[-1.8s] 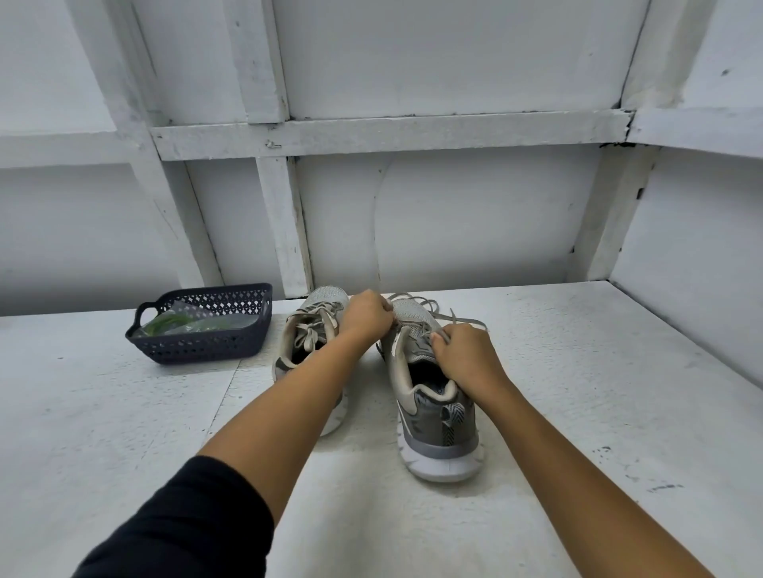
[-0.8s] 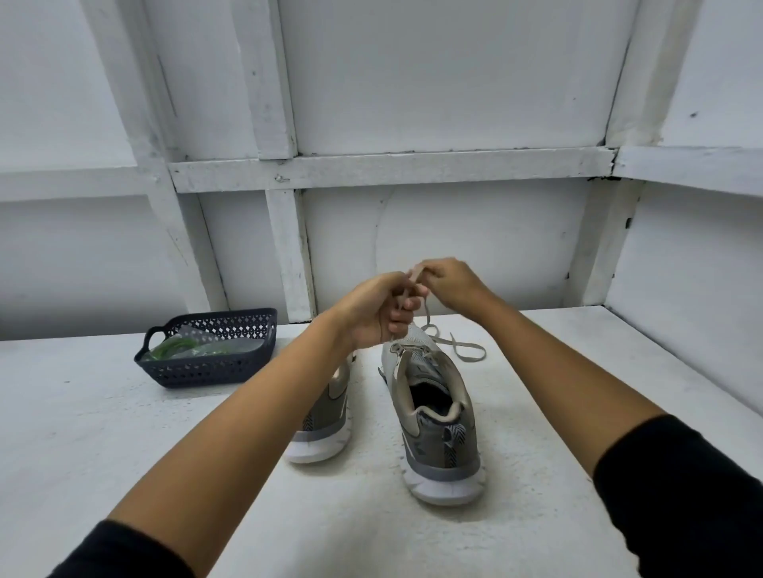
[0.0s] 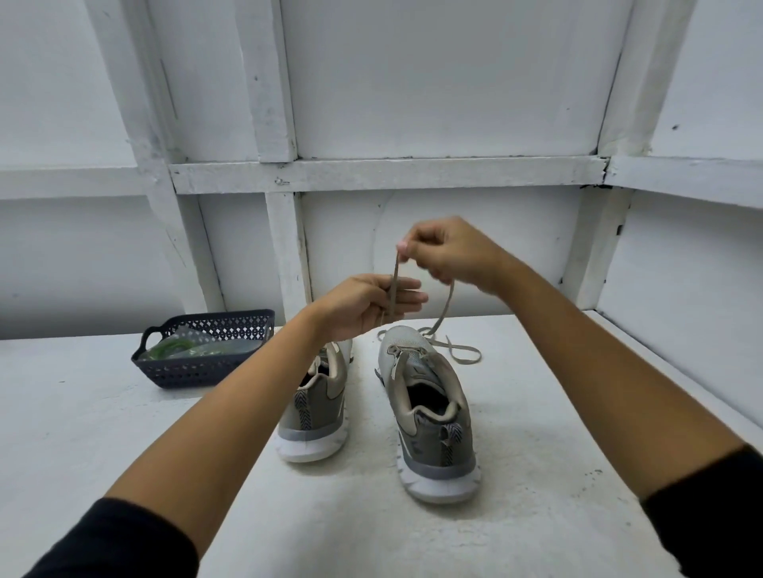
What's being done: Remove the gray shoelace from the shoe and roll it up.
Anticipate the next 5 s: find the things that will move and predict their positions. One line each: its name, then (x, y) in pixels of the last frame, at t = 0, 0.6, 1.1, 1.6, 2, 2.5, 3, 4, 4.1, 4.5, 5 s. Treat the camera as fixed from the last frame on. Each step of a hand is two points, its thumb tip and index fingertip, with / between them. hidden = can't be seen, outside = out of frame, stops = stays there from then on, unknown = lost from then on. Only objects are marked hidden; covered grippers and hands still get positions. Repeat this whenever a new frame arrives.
gray shoelace: (444, 304) (383, 295) (411, 297) (388, 286) (408, 299) (389, 286) (423, 303) (406, 287) (402, 291) (424, 306) (399, 305)
left hand: (387, 306)/(420, 290) (379, 284)/(410, 262) (411, 266)/(446, 299) (363, 232)/(406, 258) (390, 251)/(438, 305) (359, 231)/(416, 267) (394, 239)/(461, 291) (384, 232)/(437, 272) (384, 237)/(432, 277) (413, 250)/(456, 308) (391, 257)/(433, 299)
right hand: (398, 244)/(403, 262) (395, 312)/(396, 334) (409, 252)/(417, 261) (405, 298)/(413, 319) (406, 245)/(425, 256) (403, 301)/(406, 329) (435, 285)/(431, 288) (413, 328)/(412, 351) (403, 323)/(406, 350) (426, 264)/(430, 278) (405, 306)/(408, 324)

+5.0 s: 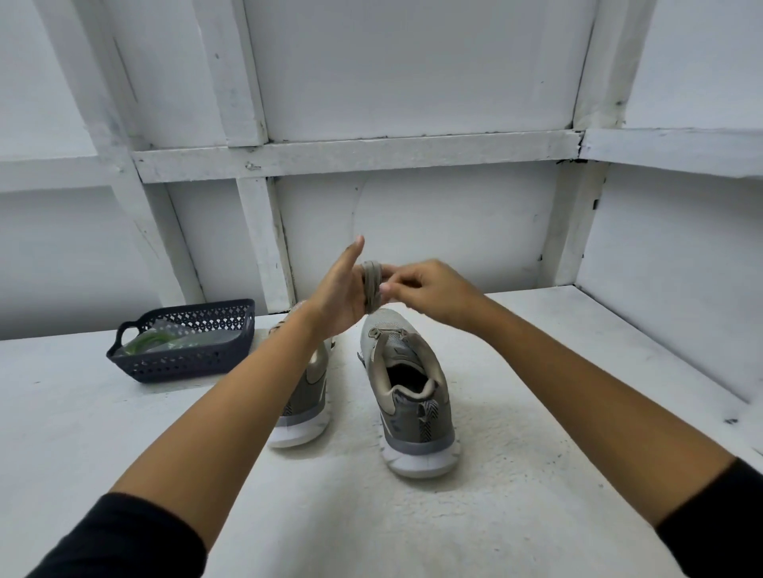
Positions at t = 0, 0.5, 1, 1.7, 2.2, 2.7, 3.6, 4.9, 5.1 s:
gray shoelace: (372, 286) (392, 304) (397, 302) (495, 304) (576, 389) (582, 402) (571, 401) stops
gray shoelace: hidden (294, 331) (294, 331) (294, 331) (294, 331) (294, 331) (294, 331) (296, 360) (298, 353)
left hand: (365, 238)/(409, 279) (415, 282)/(419, 296) (416, 280)/(422, 291) (486, 276)/(486, 299) (556, 369)/(555, 384) (566, 362)/(541, 351) (298, 270)/(300, 281) (284, 371)/(295, 355) (290, 365)/(291, 360)
right hand: (381, 287)/(384, 305) (400, 263)/(392, 285) (409, 272)/(394, 284) (500, 280)/(483, 285) (589, 374)/(575, 384) (602, 377)/(616, 404) (327, 263)/(334, 261) (308, 342)/(300, 358) (323, 349)/(311, 340)

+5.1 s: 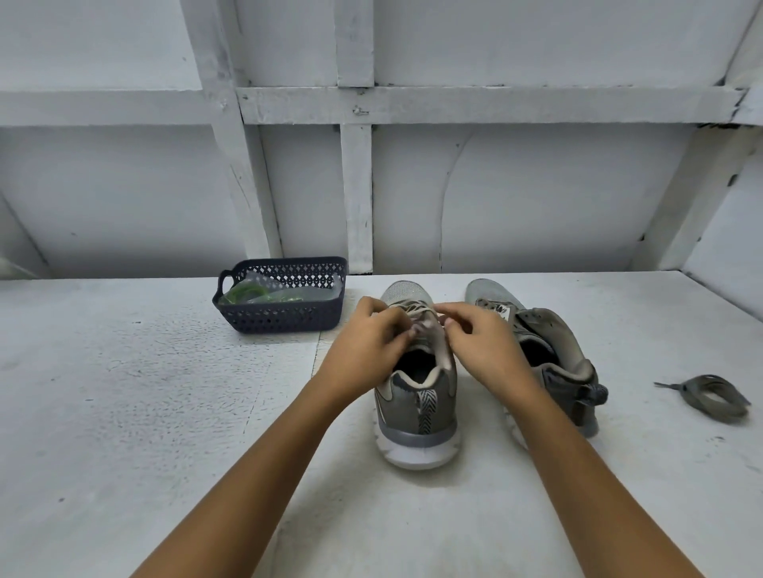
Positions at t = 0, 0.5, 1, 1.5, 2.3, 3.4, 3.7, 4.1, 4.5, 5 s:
gray shoelace: (418, 317) (415, 312) (424, 307) (414, 312) (402, 314) (411, 312) (415, 307) (418, 306) (419, 305) (415, 313)
left hand: (413, 329)/(410, 324) (411, 322)/(415, 327) (404, 316)/(417, 324) (396, 300)/(396, 299) (408, 354)/(388, 320) (403, 353)/(405, 330) (401, 354)/(407, 331) (401, 353)/(407, 328) (401, 352)/(407, 328) (394, 352)/(404, 327)
right hand: (448, 316)/(430, 305) (419, 298)/(412, 301) (461, 271)/(456, 275) (424, 325)/(414, 300) (416, 312)/(407, 307) (432, 292)/(437, 311) (446, 283)/(449, 289) (447, 292)/(452, 314) (439, 307)/(446, 328) (439, 310)/(442, 326)

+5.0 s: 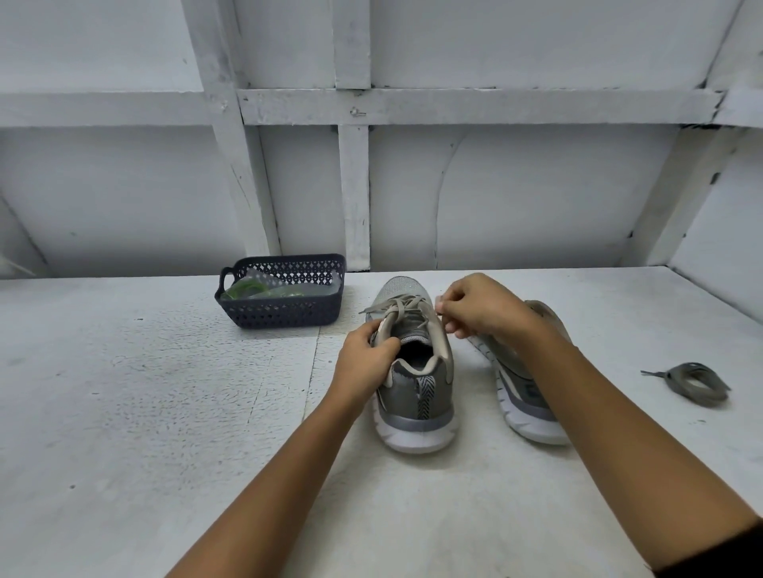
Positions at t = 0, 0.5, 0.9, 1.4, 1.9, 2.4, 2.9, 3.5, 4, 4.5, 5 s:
gray shoelace: (412, 306) (406, 305) (408, 304) (398, 313) (393, 306) (398, 306) (399, 305) (397, 305) (399, 305) (409, 302) (412, 311)
left hand: (392, 344)/(402, 320) (382, 305)/(375, 299) (383, 305)/(393, 304) (383, 321)/(390, 321) (383, 280)/(385, 287) (384, 308)/(385, 319) (386, 305)/(387, 315) (369, 295)/(375, 310) (353, 316)/(343, 322) (395, 306)/(394, 307) (398, 331)/(390, 309)
right hand: (435, 303)/(439, 318) (438, 291)/(445, 309) (431, 318)/(431, 311) (436, 322)/(432, 310) (431, 322)/(427, 311) (432, 322)/(428, 313) (432, 322)/(426, 315) (432, 321)/(426, 313) (444, 285)/(426, 273) (427, 297)/(424, 300) (425, 303)/(426, 315)

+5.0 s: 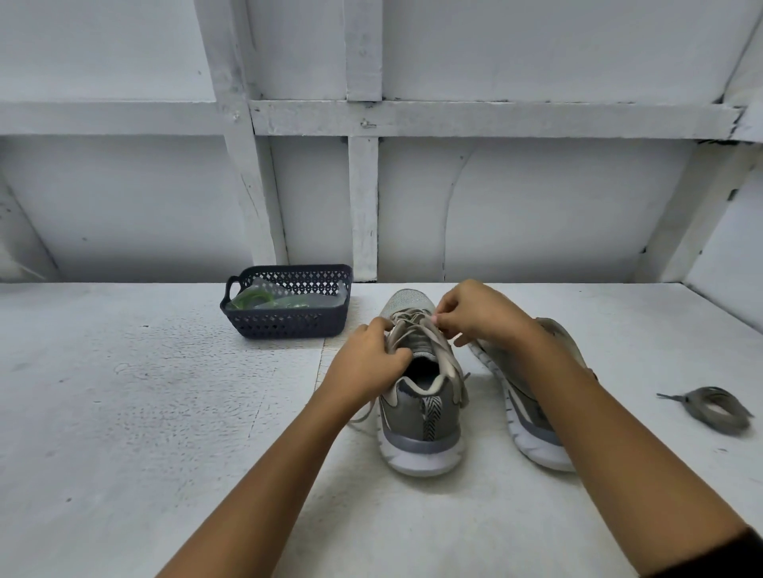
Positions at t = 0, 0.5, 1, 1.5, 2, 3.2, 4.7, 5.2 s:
left hand: (405, 346)/(397, 323) (401, 345)/(397, 323) (399, 344)/(397, 323) (399, 347)/(396, 323) (400, 347)/(399, 325) (403, 349)/(401, 321) (402, 315)/(406, 327) (400, 316)/(406, 326)
right hand: (433, 318)/(434, 330) (433, 300)/(440, 325) (430, 313)/(440, 330) (434, 313)/(446, 330) (435, 317)/(442, 330) (458, 293)/(448, 317) (435, 320)/(429, 333) (433, 320)/(430, 334)

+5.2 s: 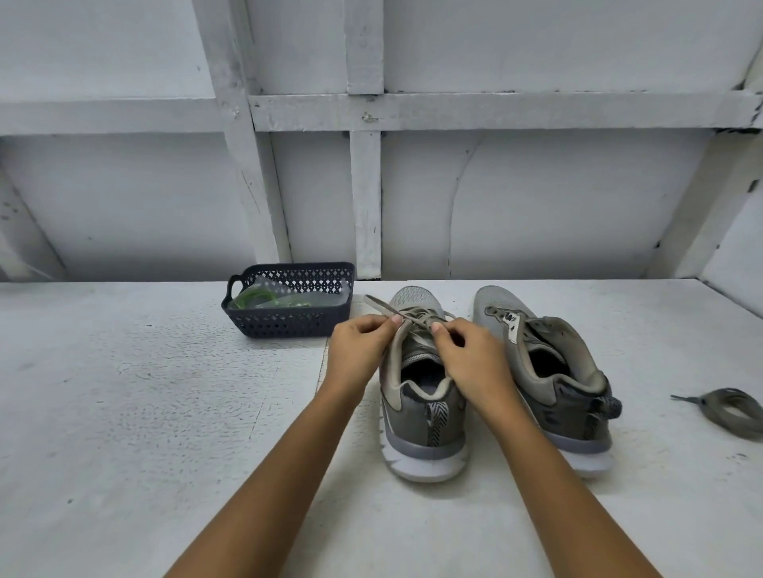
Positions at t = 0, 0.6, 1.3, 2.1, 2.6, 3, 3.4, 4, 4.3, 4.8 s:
gray shoelace: (410, 318) (414, 319) (410, 319) (410, 316) (416, 316) (418, 323) (421, 326) (423, 324) (423, 318) (426, 310)
left hand: (402, 316)/(408, 326) (399, 317)/(407, 327) (372, 299)/(382, 309) (359, 305)/(356, 294) (401, 309)/(400, 313) (410, 353)/(405, 317) (407, 354)/(403, 337) (410, 356)/(402, 331) (409, 355)/(401, 336) (406, 356)/(399, 330)
right hand: (436, 320)/(433, 334) (437, 324)/(431, 335) (440, 324)/(434, 330) (452, 301)/(437, 304) (441, 304)/(444, 317) (427, 310)/(442, 335) (436, 313)/(432, 325) (441, 314)/(439, 325) (436, 285)/(453, 304) (432, 277)/(450, 306)

